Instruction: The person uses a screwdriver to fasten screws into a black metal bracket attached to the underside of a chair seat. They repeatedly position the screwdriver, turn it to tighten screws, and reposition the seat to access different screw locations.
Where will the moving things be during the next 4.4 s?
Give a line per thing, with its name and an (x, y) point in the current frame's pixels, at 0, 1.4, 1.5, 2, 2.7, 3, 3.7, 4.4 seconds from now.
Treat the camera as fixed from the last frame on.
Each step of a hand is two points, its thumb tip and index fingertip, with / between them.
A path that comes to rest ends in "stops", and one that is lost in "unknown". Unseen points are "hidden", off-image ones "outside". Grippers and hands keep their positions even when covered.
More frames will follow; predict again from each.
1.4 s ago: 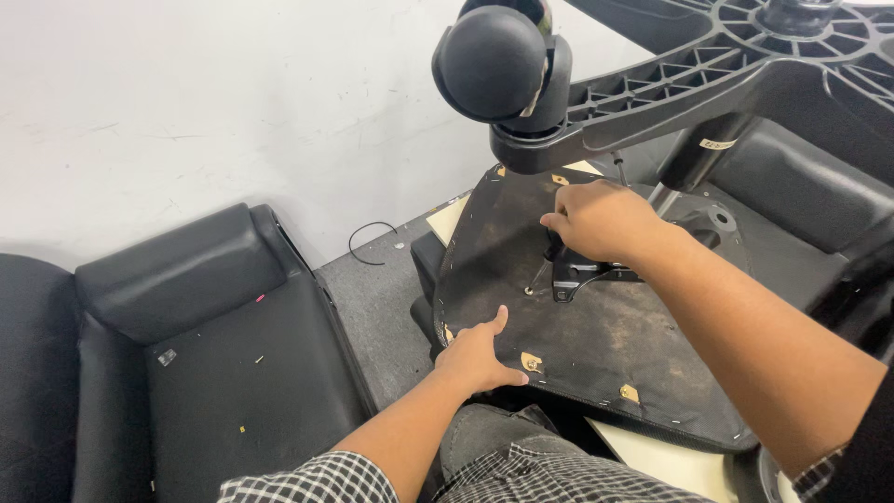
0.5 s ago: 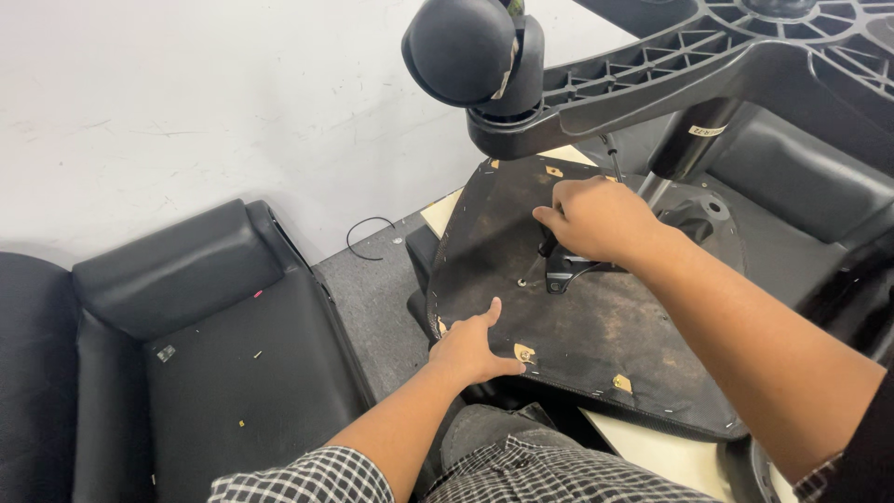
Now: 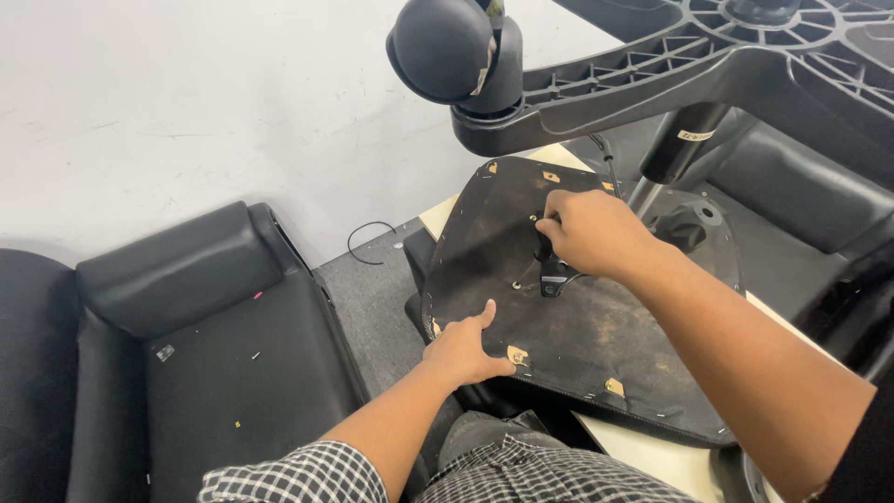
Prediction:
black-handled screwdriver: (542, 247) (536, 251) (539, 250) (533, 248) (537, 250) (534, 250) (517, 246) (521, 243)
black office chair seat with wheeled base: (598, 282) (586, 287) (588, 285) (590, 282) (596, 286) (594, 284) (589, 277) (572, 261)
left hand: (509, 374)/(488, 301) (510, 385)/(489, 308) (508, 386)/(490, 307) (512, 384)/(490, 305) (511, 383)/(489, 305) (520, 373)/(488, 310) (514, 353)/(492, 311) (507, 310)/(491, 278)
right hand: (541, 226)/(554, 224) (521, 219)/(543, 218) (527, 216)/(557, 222) (525, 216)/(556, 222) (525, 222)/(560, 234) (557, 247)/(536, 250) (487, 223)/(511, 227) (507, 209)/(534, 221)

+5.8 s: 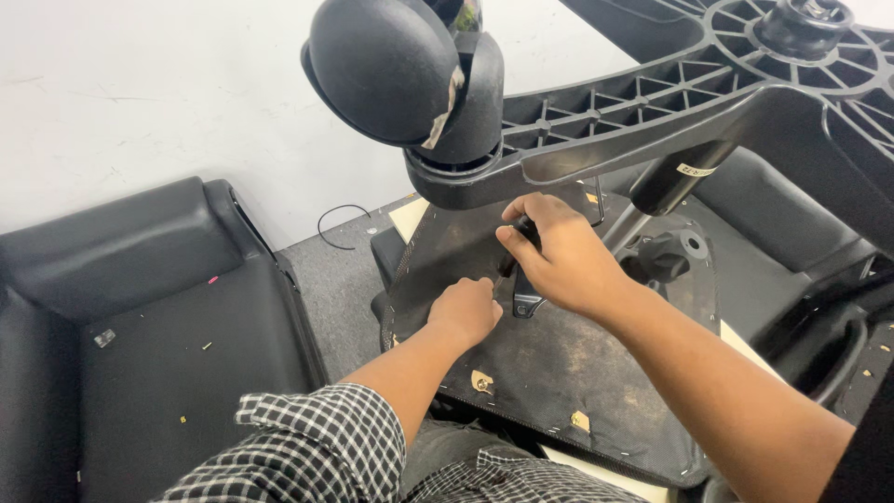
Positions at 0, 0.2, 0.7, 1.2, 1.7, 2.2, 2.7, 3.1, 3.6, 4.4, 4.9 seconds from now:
black-handled screwdriver: (510, 257) (507, 259) (558, 272) (536, 303) (513, 294) (518, 282) stops
left hand: (495, 305)/(481, 302) (489, 303)/(482, 306) (485, 309)/(470, 296) (489, 311)/(480, 299) (497, 304)/(481, 307) (479, 317)/(486, 300) (492, 316)/(483, 304) (499, 310)/(478, 311) (502, 307)/(480, 311) (484, 313)/(478, 301) (496, 313)/(480, 302)
right hand: (500, 233)/(510, 217) (504, 242)/(515, 214) (592, 256)/(602, 249) (551, 334)/(568, 312) (526, 324)/(540, 302) stops

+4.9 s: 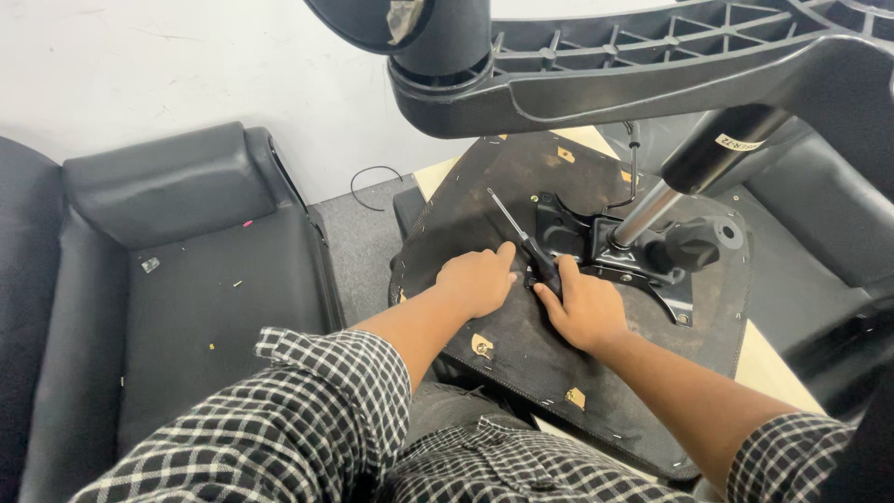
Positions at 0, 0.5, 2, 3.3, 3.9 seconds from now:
black-handled screwdriver: (532, 249) (534, 249) (539, 243) (534, 248) (567, 204)
right hand: (539, 288)/(560, 266) (538, 287)/(560, 266) (541, 284)/(563, 267) (539, 287)/(562, 265) (551, 204)/(572, 187)

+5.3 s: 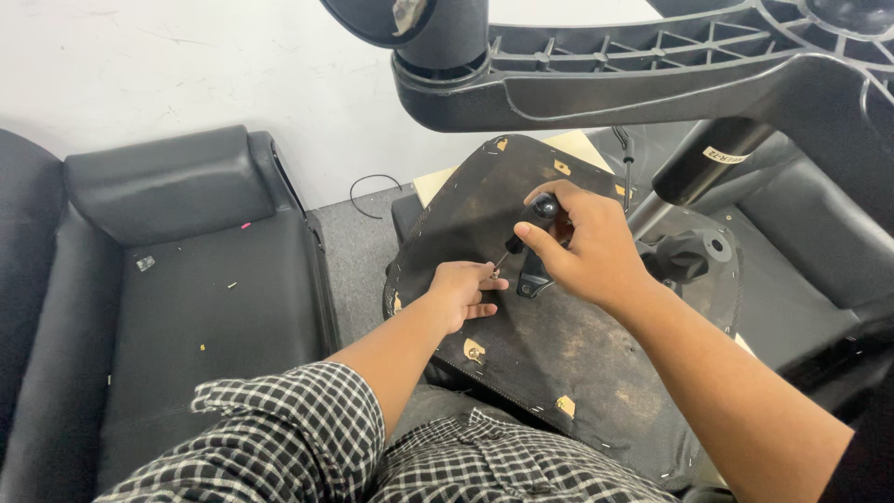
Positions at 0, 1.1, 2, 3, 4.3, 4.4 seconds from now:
left hand: (490, 266)/(494, 271) (464, 240)/(499, 274) (501, 279)/(503, 273) (510, 287)/(505, 275) stops
right hand: (523, 231)/(533, 203) (511, 229)/(534, 230) (517, 239)/(528, 221) (532, 230)/(523, 215) (546, 231)/(523, 228) (535, 223)/(517, 222)

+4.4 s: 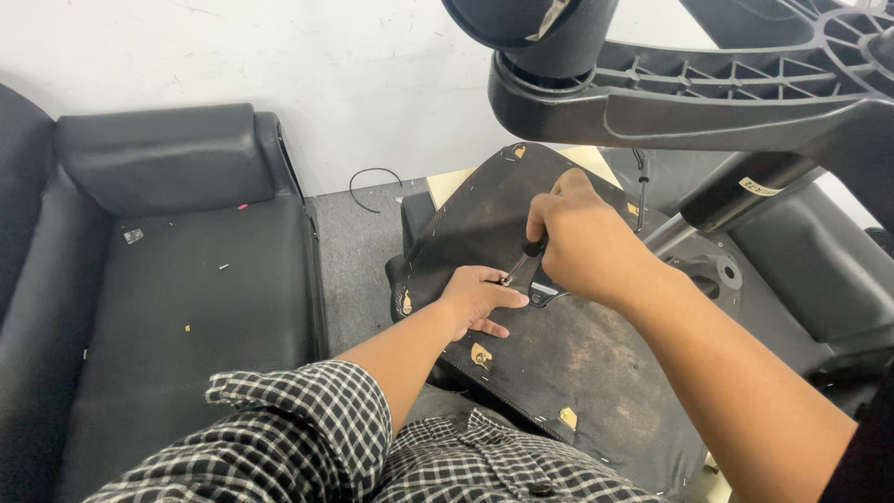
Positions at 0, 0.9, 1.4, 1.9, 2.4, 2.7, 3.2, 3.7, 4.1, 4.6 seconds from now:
right hand: (558, 238)/(540, 236) (540, 209)/(572, 220) (533, 226)/(552, 226) (535, 222)/(532, 209) (557, 242)/(544, 220) (556, 222)/(573, 224) (547, 217)/(577, 220) (553, 225)/(545, 218) (557, 219)/(567, 214) (536, 207)/(574, 216)

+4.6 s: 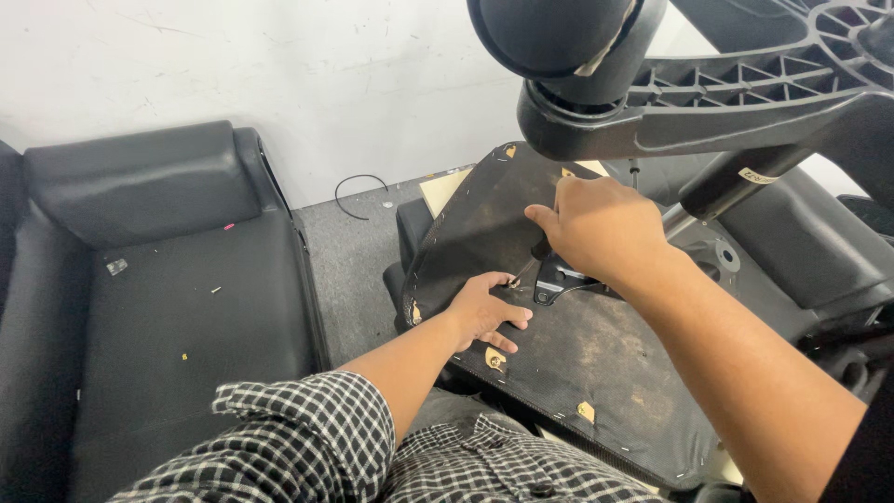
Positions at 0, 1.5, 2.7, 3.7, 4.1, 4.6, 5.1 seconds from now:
black-handled screwdriver: (542, 249) (545, 252) (568, 308) (570, 311) (563, 319) (564, 322) (578, 310)
small metal screw: (513, 284) (507, 290) hidden (461, 319) hidden hidden hidden
left hand: (528, 316)/(516, 282) (510, 300)/(512, 290) (474, 276)/(478, 289) (436, 260)/(476, 285) (470, 292)/(483, 317) (465, 316)/(471, 336) (472, 356)/(448, 315)
right hand: (535, 213)/(573, 219) (568, 248)/(556, 237) (598, 305)/(599, 312) (605, 322)/(598, 329) (587, 328)/(581, 336) (583, 334)/(576, 346) (580, 333)/(585, 334)

